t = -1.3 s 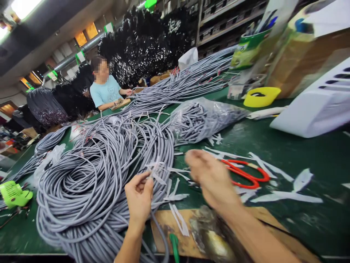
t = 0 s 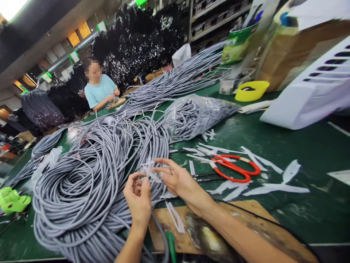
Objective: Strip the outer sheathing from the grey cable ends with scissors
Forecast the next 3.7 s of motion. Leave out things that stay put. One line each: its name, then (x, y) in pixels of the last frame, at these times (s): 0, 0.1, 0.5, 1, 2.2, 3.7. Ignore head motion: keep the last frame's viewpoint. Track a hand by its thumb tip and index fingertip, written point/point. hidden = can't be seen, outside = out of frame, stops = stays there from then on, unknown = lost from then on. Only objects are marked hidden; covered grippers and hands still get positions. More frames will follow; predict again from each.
grey cable with stripped end: (148, 196) (149, 195) (150, 197) (154, 198) (161, 194) (155, 194)
left hand: (148, 175)/(146, 178) (150, 176)/(147, 178) (145, 173)/(145, 184) (154, 186)/(153, 187) (145, 180)/(139, 167) (139, 171)/(142, 179)
right hand: (155, 173)/(154, 162) (151, 179)/(151, 163) (152, 178)/(151, 169) (156, 176)/(156, 166) (160, 172)/(162, 180) (159, 173)/(154, 178)

